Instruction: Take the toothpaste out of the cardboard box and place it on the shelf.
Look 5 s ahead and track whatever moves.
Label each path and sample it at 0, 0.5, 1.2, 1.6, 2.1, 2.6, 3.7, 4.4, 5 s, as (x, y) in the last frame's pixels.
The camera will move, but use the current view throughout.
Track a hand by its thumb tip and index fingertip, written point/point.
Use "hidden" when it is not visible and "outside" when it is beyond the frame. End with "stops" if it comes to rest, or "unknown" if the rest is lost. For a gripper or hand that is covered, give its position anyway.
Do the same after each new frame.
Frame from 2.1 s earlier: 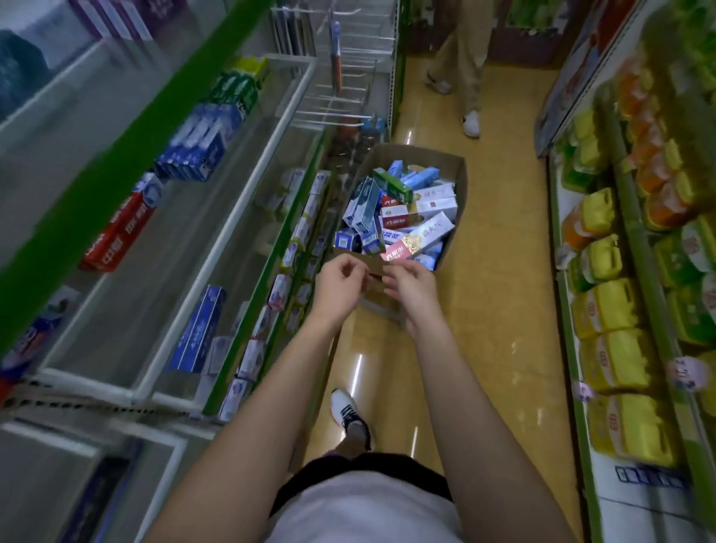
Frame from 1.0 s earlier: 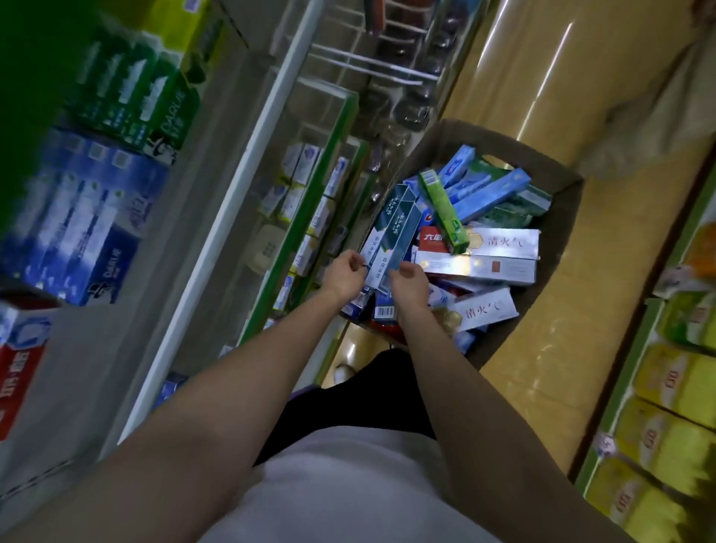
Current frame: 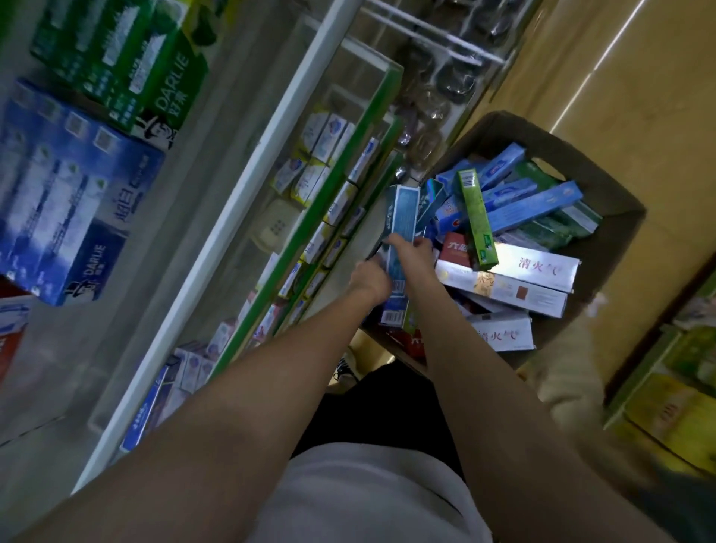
teal and white toothpaste box: (390, 224) (402, 228) (383, 249) (338, 260) (238, 349) (51, 504) outside outside outside
teal and white toothpaste box: (403, 232) (419, 240) (394, 274) (371, 283) (290, 413) outside outside outside outside
left hand: (379, 277)/(383, 264) (376, 263)/(379, 249) (363, 268)/(356, 270) (332, 329)/(336, 303) (257, 487)/(245, 423) outside outside unknown
right hand: (388, 240)/(405, 243) (387, 233)/(413, 246) (368, 273)/(382, 268) (337, 276)/(349, 267) (233, 437)/(255, 406) outside outside unknown

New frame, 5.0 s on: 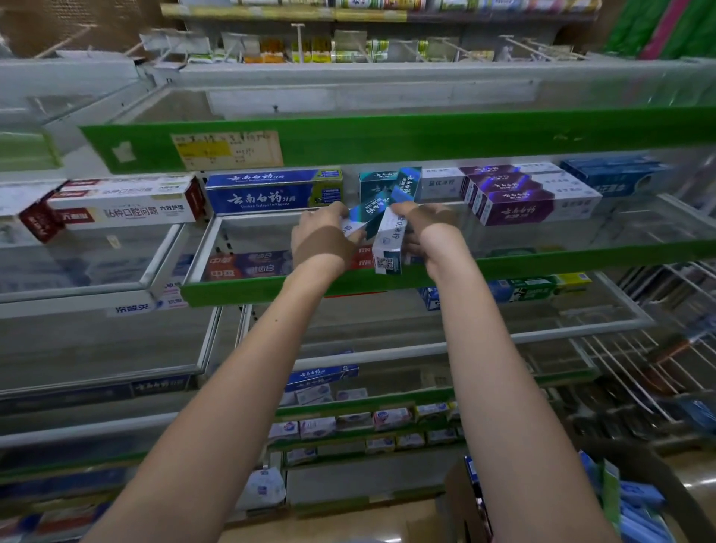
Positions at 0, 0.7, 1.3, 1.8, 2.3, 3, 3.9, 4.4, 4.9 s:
teal and white toothpaste box: (360, 219) (358, 216) (354, 218) (357, 225) (380, 232) (388, 231) (391, 230) (407, 224) (409, 226)
teal and white toothpaste box: (395, 222) (401, 210) (413, 206) (416, 198) (407, 201) (421, 187) stops
left hand: (364, 227)/(346, 214) (331, 235)/(343, 217) (337, 226)/(340, 208) (334, 229)/(350, 210) (371, 209)/(374, 209) (354, 196)/(366, 201) (364, 196)/(360, 197) (399, 214)/(387, 220) (408, 241)/(403, 222)
right hand: (391, 208)/(402, 212) (398, 212)/(413, 204) (422, 222)/(442, 210) (458, 213)/(459, 195) (456, 214)/(473, 192) (413, 203)/(434, 194) (430, 215)/(427, 201) (442, 220)/(454, 197) (443, 208)/(449, 205)

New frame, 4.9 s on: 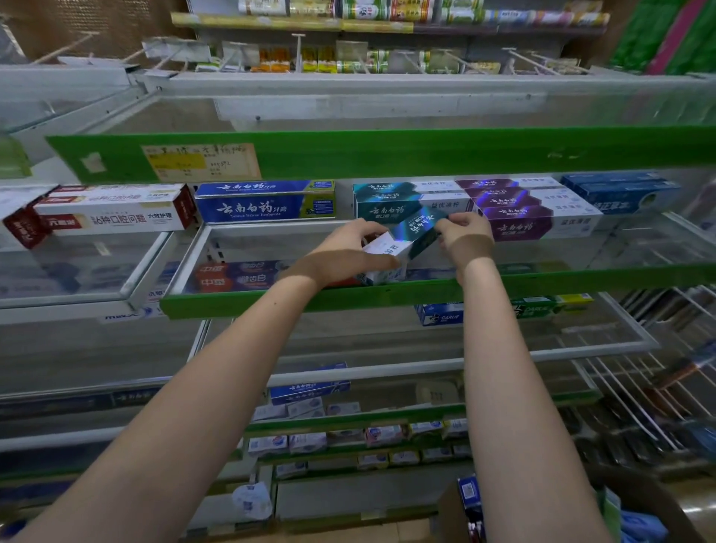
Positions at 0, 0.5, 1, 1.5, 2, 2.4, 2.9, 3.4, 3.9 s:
teal and white toothpaste box: (401, 241) (406, 227) (392, 228) (380, 216) (412, 232) (414, 230) (419, 217) stops
left hand: (398, 256)/(395, 236) (395, 227)/(396, 226) (380, 206)/(375, 214) (363, 219)/(316, 183) (382, 240)/(353, 225) (371, 238)/(346, 228) (371, 237)/(369, 225) (370, 236)/(370, 219) (402, 234)/(404, 227)
right hand: (437, 222)/(444, 219) (405, 206)/(413, 236) (390, 225)/(388, 218) (398, 229)/(415, 208) (444, 226)/(443, 214) (453, 227)/(467, 220) (447, 224)/(450, 219) (439, 223)/(446, 219) (455, 227)/(449, 223)

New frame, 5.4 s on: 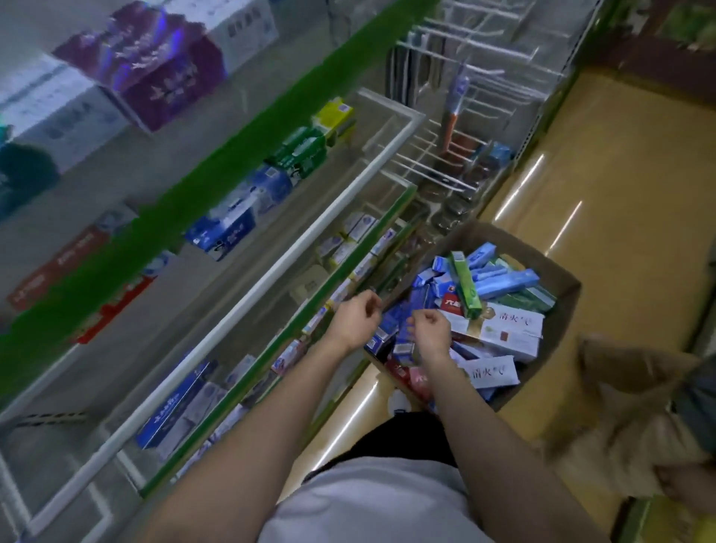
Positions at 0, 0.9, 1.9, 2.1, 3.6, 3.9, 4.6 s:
white, red and gold toothpaste box: (496, 326) (509, 313) (504, 318) (504, 311) (268, 402) (178, 517) outside
white, red and gold toothpaste box: (470, 375) (471, 368) (467, 368) (483, 361) (309, 410) (228, 509) outside
left hand: (375, 313)/(379, 310) (482, 344)/(483, 330) (474, 342)/(475, 327) (485, 335)/(481, 326) (299, 408)/(279, 380) (172, 483)/(211, 460) outside
right hand: (414, 317)/(411, 318) (498, 353)/(504, 362) (479, 353)/(519, 375) (501, 348)/(540, 364) (301, 348)/(296, 352) (223, 423)/(228, 424) outside

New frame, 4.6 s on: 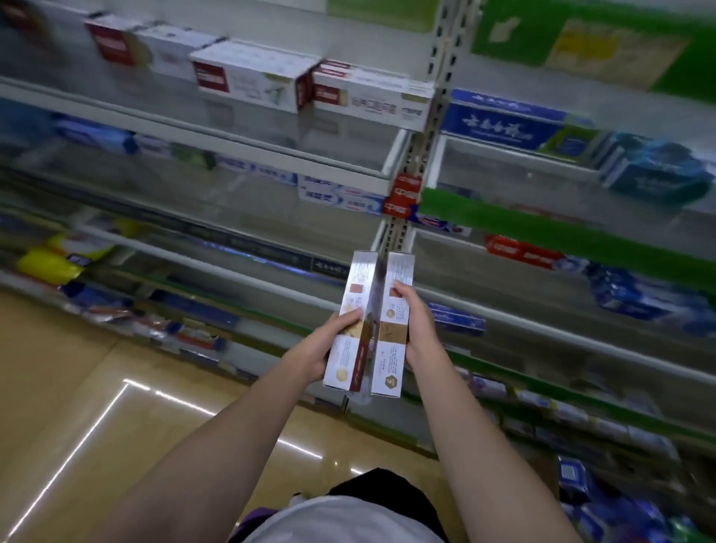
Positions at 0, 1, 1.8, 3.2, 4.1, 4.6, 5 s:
white, red and gold toothpaste box: (351, 321) (156, 267) (21, 132) outside outside outside outside
white, red and gold toothpaste box: (393, 325) (210, 247) (88, 117) (47, 74) (15, 62) (6, 54) (2, 42)
left hand: (367, 315)/(367, 321) (156, 255)/(174, 248) (26, 120)/(64, 135) outside/(5, 33) outside outside outside
right hand: (387, 286)/(383, 294) (180, 206)/(190, 217) (53, 62)/(78, 80) (43, 25)/(50, 18) outside/(15, 14) outside/(18, 24) outside/(26, 33)

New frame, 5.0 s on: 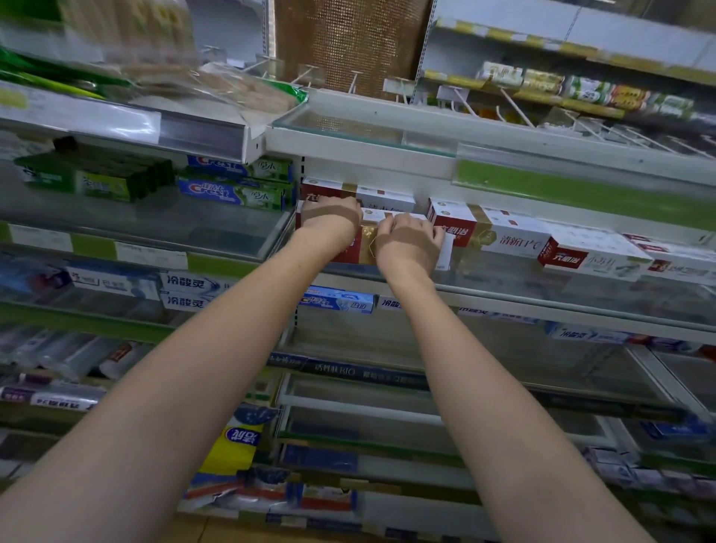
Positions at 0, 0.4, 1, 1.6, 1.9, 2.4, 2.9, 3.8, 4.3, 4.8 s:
white, red and gold toothpaste box: (365, 218) (361, 218) (363, 204) (365, 199) (365, 200) (364, 199) (365, 198) (357, 198) stops
white, red and gold toothpaste box: (383, 241) (376, 239) (364, 228) (362, 222) (363, 223) (362, 221) (361, 220) (358, 221) stops
left hand: (343, 215)/(343, 216) (338, 225)/(336, 223) (340, 201)/(332, 204) (341, 196)/(335, 199) (343, 195)/(335, 199) (343, 196)/(332, 200) (344, 196)/(336, 189) (338, 201)/(332, 206) (342, 213)/(329, 203) (330, 219)/(323, 198)
right hand: (396, 217)/(396, 230) (394, 221)/(398, 217) (383, 210)/(388, 210) (384, 207)/(389, 208) (384, 207)/(388, 211) (384, 206)/(388, 208) (383, 206)/(399, 192) (366, 225)/(370, 201) (359, 232)/(384, 213) (359, 228)/(378, 212)

